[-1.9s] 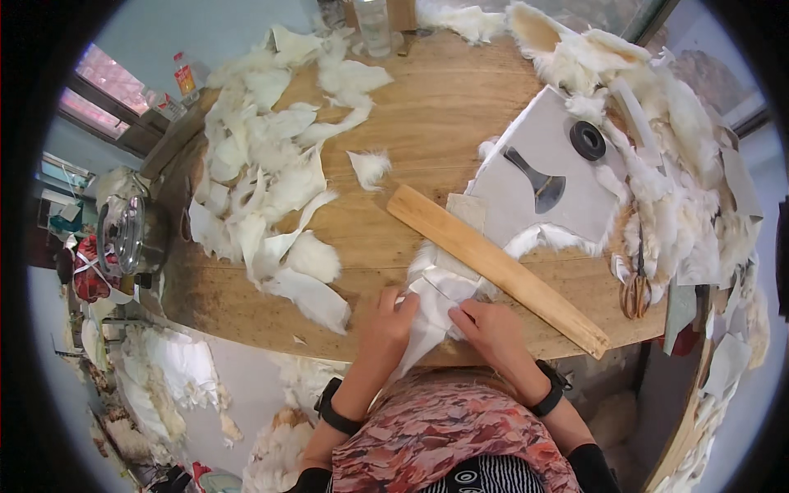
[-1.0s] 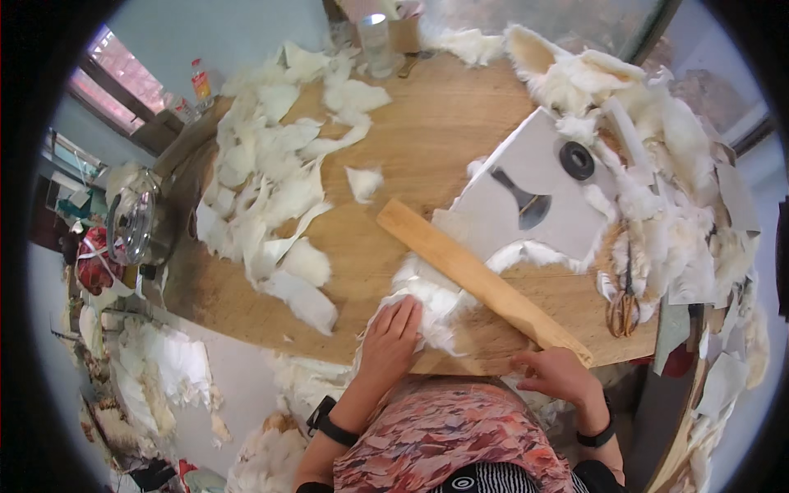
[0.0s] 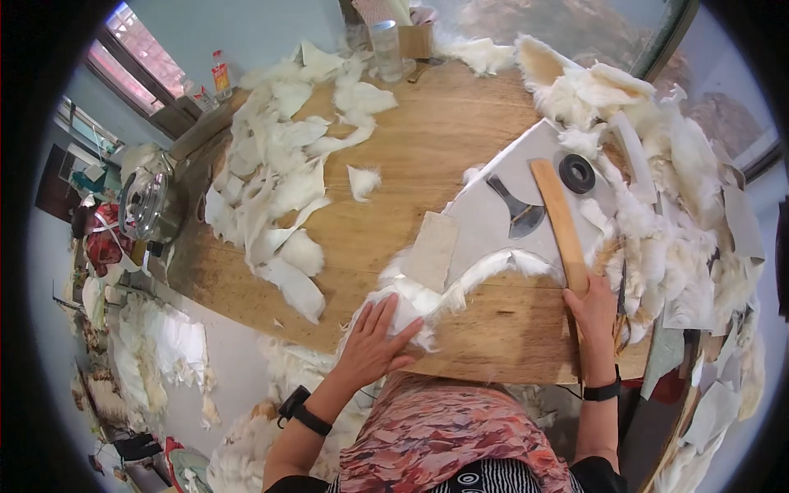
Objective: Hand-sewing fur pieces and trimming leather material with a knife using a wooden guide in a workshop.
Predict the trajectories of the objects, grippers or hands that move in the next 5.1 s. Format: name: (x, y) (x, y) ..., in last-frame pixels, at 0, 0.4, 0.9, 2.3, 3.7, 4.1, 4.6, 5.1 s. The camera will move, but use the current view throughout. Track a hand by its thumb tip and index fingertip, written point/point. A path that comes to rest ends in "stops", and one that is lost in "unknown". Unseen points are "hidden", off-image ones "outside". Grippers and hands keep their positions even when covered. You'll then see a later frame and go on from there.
long wooden guide stick: (572, 256) (576, 278) stops
beige rectangular template strip: (432, 250) (432, 251) (385, 315) (468, 242) (495, 235) stops
white translucent template strip: (632, 154) (632, 154) (632, 154) (632, 154) (632, 154) (632, 154) (636, 159) (666, 209)
left hand: (414, 359)/(420, 321) (419, 359)/(426, 321) (418, 360)/(422, 329) (407, 338)/(416, 310) (404, 354)/(407, 312) (407, 361)/(409, 318) (399, 362)/(402, 319) (394, 360)/(397, 318)
right hand: (572, 290)/(589, 272) (454, 277)/(463, 254) (419, 333)/(412, 327) (473, 227)/(478, 226) (522, 330)/(521, 315) (654, 220)/(653, 218) (646, 196)/(652, 196) (675, 244)/(667, 246)

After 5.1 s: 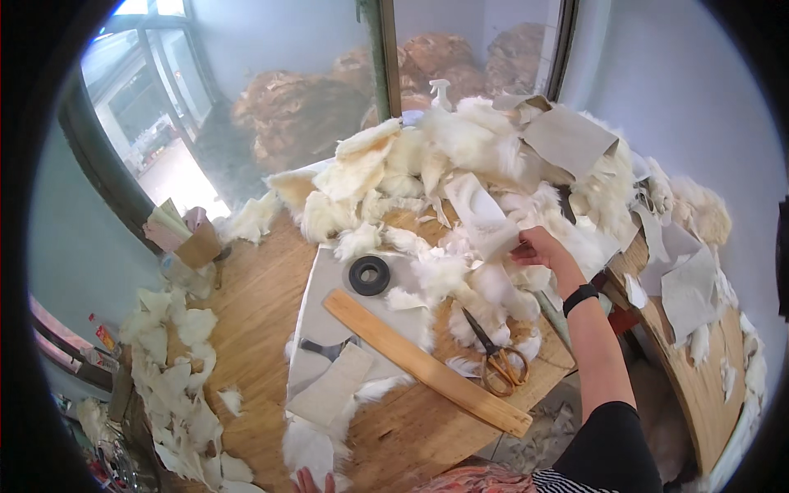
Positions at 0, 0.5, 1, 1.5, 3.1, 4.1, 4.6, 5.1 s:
white patchwork fur piece: (314, 450) (314, 450) (314, 450) (314, 450) (327, 464) stops
white translucent template strip: (481, 216) (480, 207) (480, 223) (366, 326) stops
left hand: outside/(330, 475) outside/(331, 473) outside/(336, 474) outside/(326, 469) (316, 460)/(310, 457) (308, 460)/(307, 456) (312, 458)/(312, 452) (312, 453)/(312, 449)
right hand: (516, 233)/(512, 239) (493, 226)/(493, 221) (528, 253)/(526, 252) (349, 457)/(346, 456) (337, 470)/(340, 455) (336, 467)/(339, 451) (325, 462)/(324, 446) (323, 461)/(326, 445)

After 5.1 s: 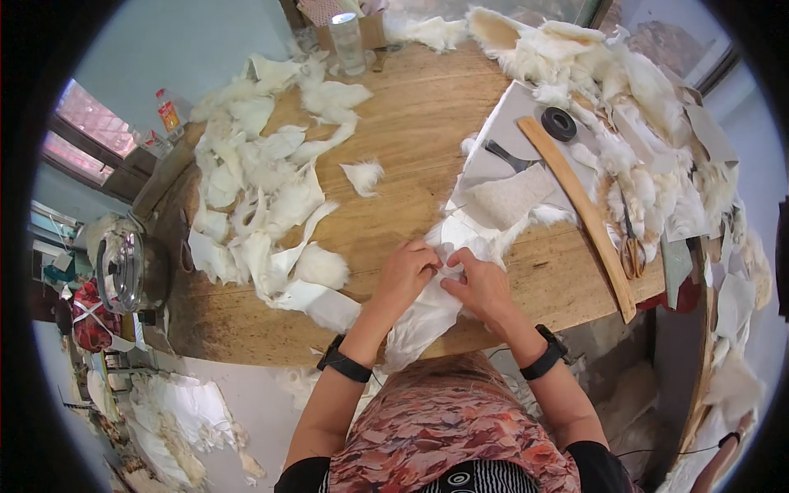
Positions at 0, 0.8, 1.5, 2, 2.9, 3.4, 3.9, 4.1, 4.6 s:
white patchwork fur piece: (438, 290) (445, 286) (448, 302) (435, 306) (443, 287) (451, 276) (452, 277) (453, 278) (447, 308)
sewing needle with thread: (446, 274) (449, 264) hidden hidden hidden (484, 289) (512, 322) (517, 346) (453, 276)
left hand: (430, 272)/(435, 265) (434, 273)/(436, 268) (448, 264)/(447, 259) (437, 268)/(437, 262) (436, 271)/(436, 264) (432, 275)/(435, 267) (433, 275)/(435, 269) (432, 273)/(435, 268) (450, 280)/(454, 270)
right hand: (445, 282)/(456, 264) (456, 259)/(458, 256) (458, 269)/(460, 258) (442, 272)/(437, 231) (449, 260)/(450, 255) (486, 286)/(484, 283) (504, 329)/(506, 321) (508, 352)/(511, 346) (446, 281)/(447, 277)

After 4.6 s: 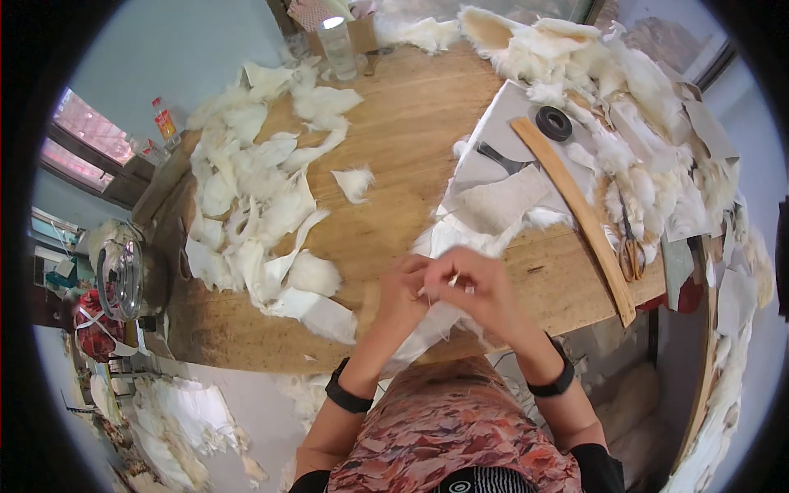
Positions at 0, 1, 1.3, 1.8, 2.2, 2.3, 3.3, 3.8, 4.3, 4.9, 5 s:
white patchwork fur piece: (439, 314) (449, 285) stops
sewing needle with thread: (441, 285) hidden hidden (446, 315) (457, 304) (460, 301) (485, 276) (540, 236) (522, 244) (554, 267) (559, 270)
left hand: (442, 286)/(446, 276) (424, 276)/(424, 270) (423, 278)/(420, 266) (437, 290)/(433, 278) (421, 284)/(421, 276) (420, 283)/(420, 275) (425, 282)/(423, 278) (423, 282)/(422, 279) (429, 284)/(436, 278) (428, 287)/(434, 285) (431, 288)/(434, 288)
right hand: (435, 289)/(435, 285) (542, 269)/(543, 269) (498, 298)/(498, 295) (451, 316)/(451, 311) (491, 267)/(490, 264) (537, 240)/(536, 238) (480, 277)/(481, 272) (555, 235)/(547, 231) (524, 244)/(519, 245) (503, 275)/(499, 277) (498, 298)/(496, 301)

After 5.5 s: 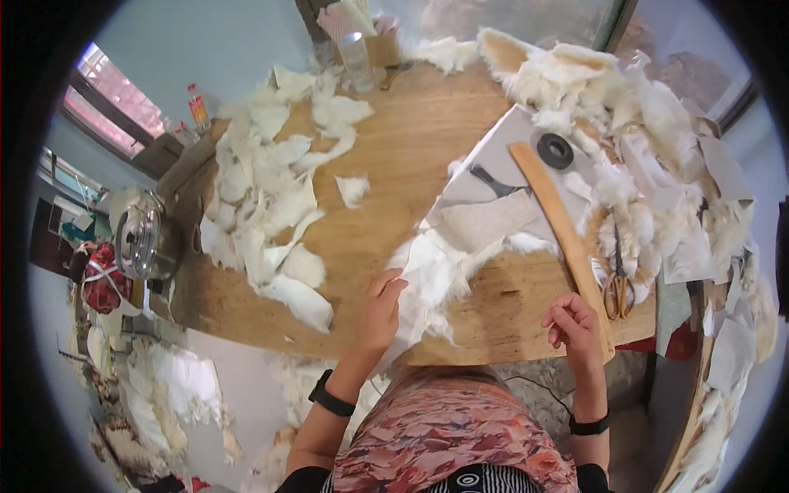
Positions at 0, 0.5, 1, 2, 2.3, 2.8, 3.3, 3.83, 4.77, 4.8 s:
white patchwork fur piece: (425, 286) (427, 290) (428, 291) (432, 286) (434, 289) (436, 287) (433, 292) (435, 293) (435, 270) (435, 270)
sewing needle with thread: (551, 316) (437, 306) (443, 309) (432, 309) (434, 306) (434, 304) (434, 295) (438, 296) hidden hidden
left hand: (399, 302)/(407, 292) (411, 335)/(418, 311) (413, 339)/(427, 316) (423, 309)/(427, 302) stops
right hand: (556, 306)/(553, 309) (440, 310)/(444, 304) (444, 308)/(453, 304) (434, 315)/(443, 301) (435, 312)/(443, 301) (437, 308)/(444, 302) (444, 295)/(444, 288) (443, 297)/(446, 291) (435, 308)/(423, 277) (436, 306)/(425, 279)

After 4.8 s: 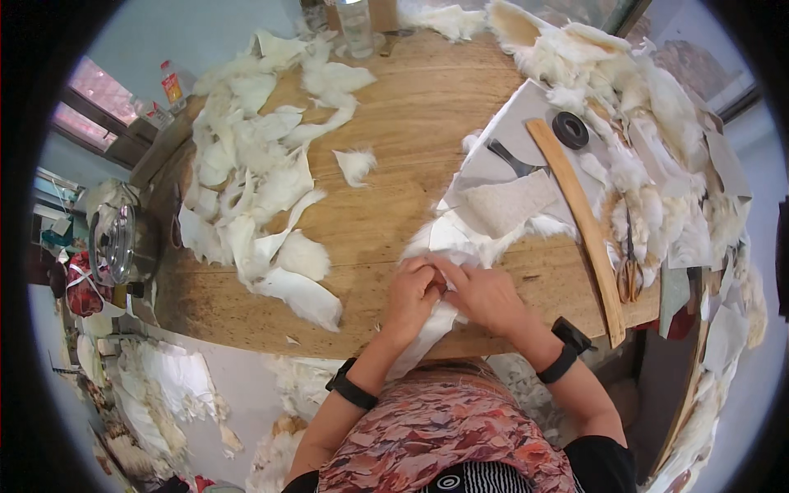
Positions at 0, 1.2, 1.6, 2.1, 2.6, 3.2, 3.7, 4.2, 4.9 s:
white patchwork fur piece: (449, 251) (445, 270) (436, 254) (453, 269) stops
sewing needle with thread: hidden hidden (442, 285) (454, 306) (456, 305) (456, 305) (455, 305) (471, 300) (500, 289)
left hand: (438, 290)/(438, 285) (442, 316)/(447, 305) (455, 303)/(452, 293) (450, 286)/(452, 280) (443, 291)/(444, 285) (445, 302)/(445, 290) (456, 304)/(454, 295) (440, 299)/(440, 291) (440, 295)/(443, 284)
right hand: (452, 291)/(440, 262) (506, 311)/(508, 303) (445, 274)/(447, 271) (458, 310)/(459, 301) (464, 312)/(462, 305) (460, 321)/(458, 317) (459, 311)/(459, 306) (458, 313)/(456, 308) (505, 289)/(505, 284)

